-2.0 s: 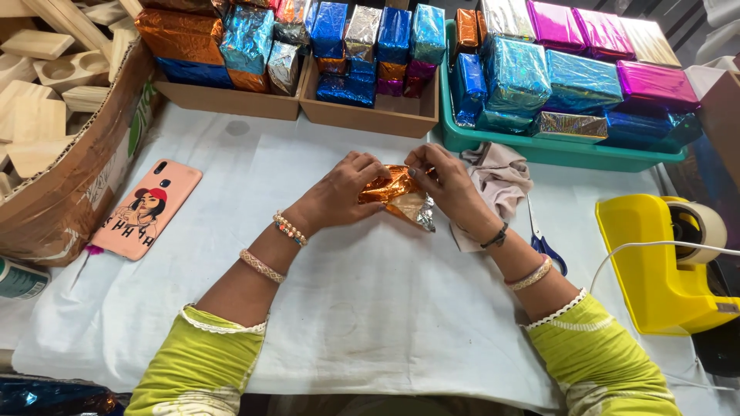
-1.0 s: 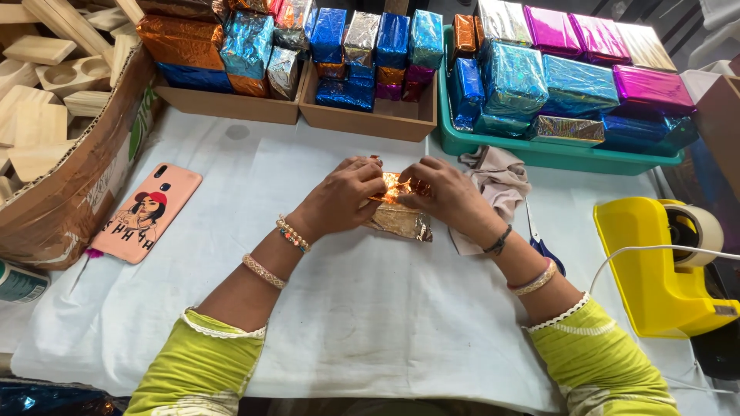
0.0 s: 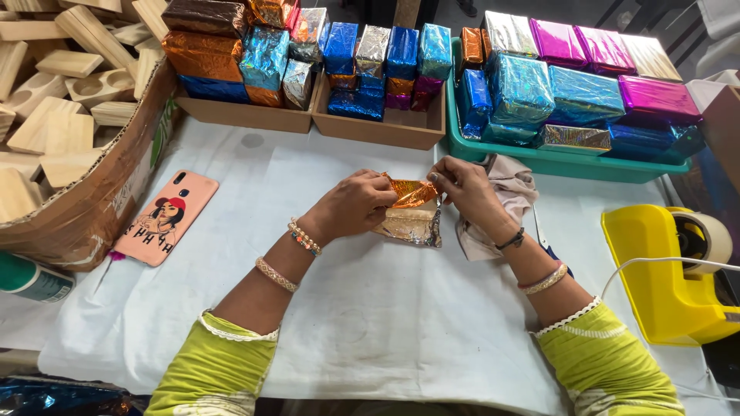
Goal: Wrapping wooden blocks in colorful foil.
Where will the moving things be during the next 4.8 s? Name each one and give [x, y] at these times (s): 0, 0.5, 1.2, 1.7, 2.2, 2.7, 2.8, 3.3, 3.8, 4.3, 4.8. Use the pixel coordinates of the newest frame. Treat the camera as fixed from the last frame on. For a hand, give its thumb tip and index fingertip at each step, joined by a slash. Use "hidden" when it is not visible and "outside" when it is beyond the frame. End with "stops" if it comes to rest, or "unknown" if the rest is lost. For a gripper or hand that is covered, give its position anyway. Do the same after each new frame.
left hand: [384, 209]/[381, 207] [374, 207]/[370, 206] [382, 209]/[376, 205] [375, 217]/[377, 185] [382, 220]/[393, 185] [381, 217]/[386, 184] stops
right hand: [430, 175]/[434, 179] [491, 139]/[493, 144] [434, 177]/[432, 180] [421, 194]/[421, 197] [418, 198]/[424, 197] [407, 236]/[400, 224] [412, 236]/[401, 226] [418, 237]/[401, 227] [412, 244]/[411, 229] [414, 239]/[403, 223] [412, 226]/[413, 213]

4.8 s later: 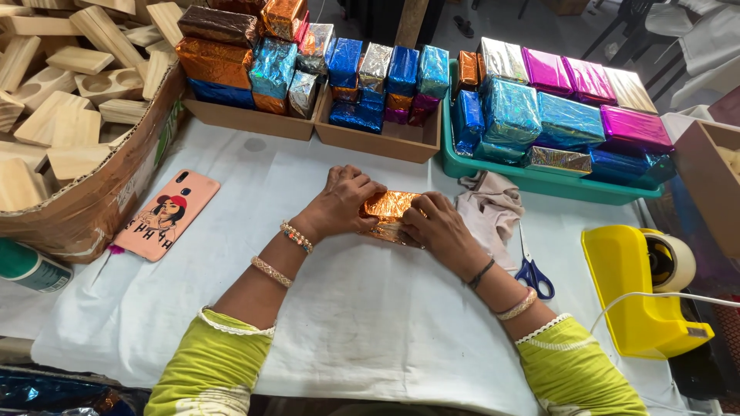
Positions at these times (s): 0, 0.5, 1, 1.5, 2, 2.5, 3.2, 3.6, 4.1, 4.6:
small silver foil scrap: hidden hidden hidden hidden [356, 221] [365, 221] [352, 216] [354, 213] [337, 218] [337, 225]
left hand: [375, 221]/[382, 191] [376, 223]/[383, 190] [374, 223]/[384, 191] [373, 226]/[381, 191] [358, 218]/[372, 192] [375, 230]/[379, 207] [346, 225]/[350, 210] [337, 201]/[343, 192] [337, 220]/[329, 216] [339, 215]/[337, 215]
right hand: [405, 230]/[406, 218] [420, 236]/[424, 213] [420, 217]/[423, 209] [402, 228]/[407, 219] [414, 222]/[423, 213] [411, 222]/[418, 211] [410, 225]/[411, 214] stops

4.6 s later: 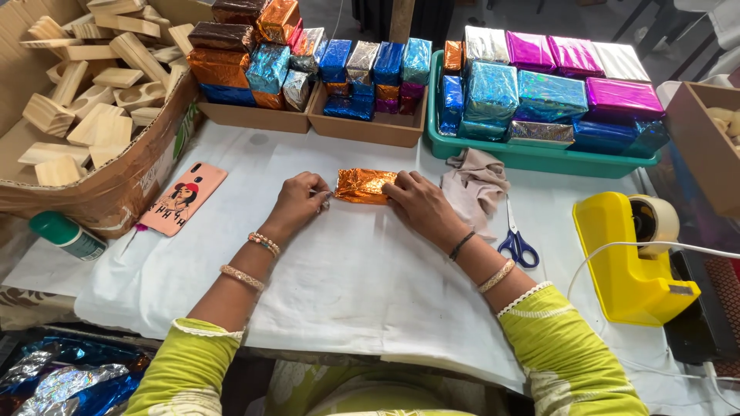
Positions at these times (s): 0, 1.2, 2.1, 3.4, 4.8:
small silver foil scrap: [325, 202] hidden [228, 243] stops
left hand: [328, 194]/[326, 195] [260, 201]/[261, 203] [369, 208]/[364, 190] [364, 191]/[357, 185] [359, 190]/[367, 168]
right hand: [390, 202]/[388, 191] [390, 202]/[389, 192] [393, 197]/[396, 184] [398, 197]/[397, 190] [509, 210]/[509, 200]

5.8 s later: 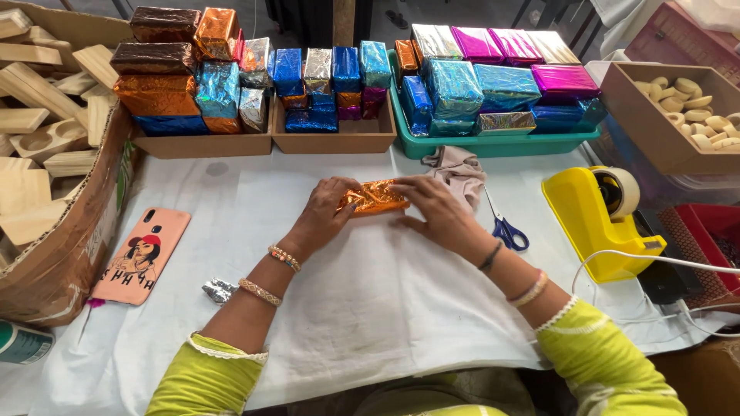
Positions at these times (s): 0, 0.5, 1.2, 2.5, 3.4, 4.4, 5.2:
left hand: [352, 206]/[357, 188] [359, 223]/[356, 211] [356, 210]/[352, 206] [355, 207]/[365, 194] [351, 212]/[370, 202] stops
right hand: [395, 218]/[393, 187] [389, 215]/[385, 203] [381, 210]/[385, 201] [388, 205]/[389, 194] [512, 189]/[510, 189] [642, 223]/[641, 225] [654, 226]/[683, 212]

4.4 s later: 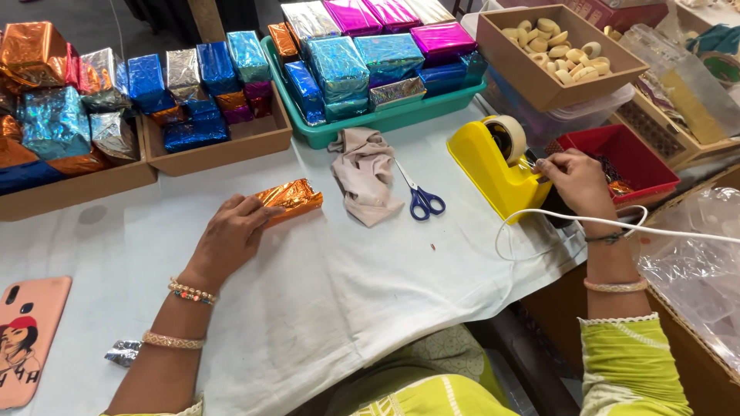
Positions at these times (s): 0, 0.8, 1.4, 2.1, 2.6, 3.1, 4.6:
strip of clear tape: [531, 165] [540, 162] [546, 177] [551, 191] [549, 195] [557, 233] [279, 194]
right hand: [541, 163]/[541, 165] [550, 165]/[570, 146] [553, 178]/[570, 171] [553, 187]/[565, 191] [548, 193]/[558, 199] [561, 231]/[571, 236] [288, 203]/[280, 185]

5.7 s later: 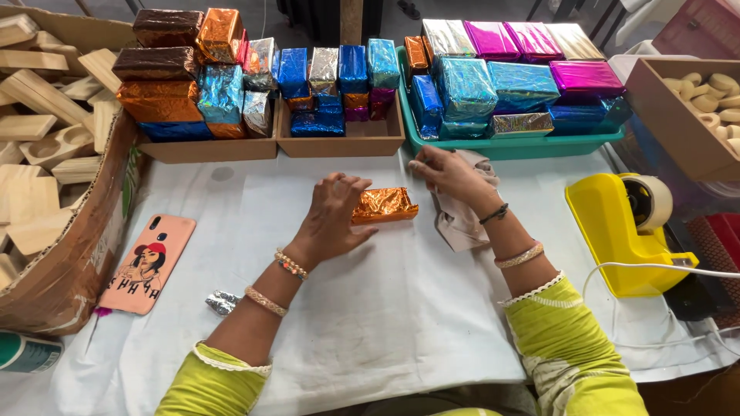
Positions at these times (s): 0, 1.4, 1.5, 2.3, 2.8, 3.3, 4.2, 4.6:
wooden block in orange foil: [380, 205] [365, 190] stops
left hand: [375, 229]/[369, 180] [356, 179]/[353, 158] [361, 178]/[361, 159] [365, 175]/[362, 161] [355, 180]/[346, 174] [366, 187]/[362, 182] [355, 170]/[355, 166] [360, 177]/[363, 169]
right hand: [413, 163]/[420, 167] [368, 176]/[368, 159] [373, 174]/[377, 162] [371, 173]/[371, 148] [371, 173]/[367, 152] [370, 172]/[363, 160] [370, 174]/[370, 158] [367, 175]/[372, 162]

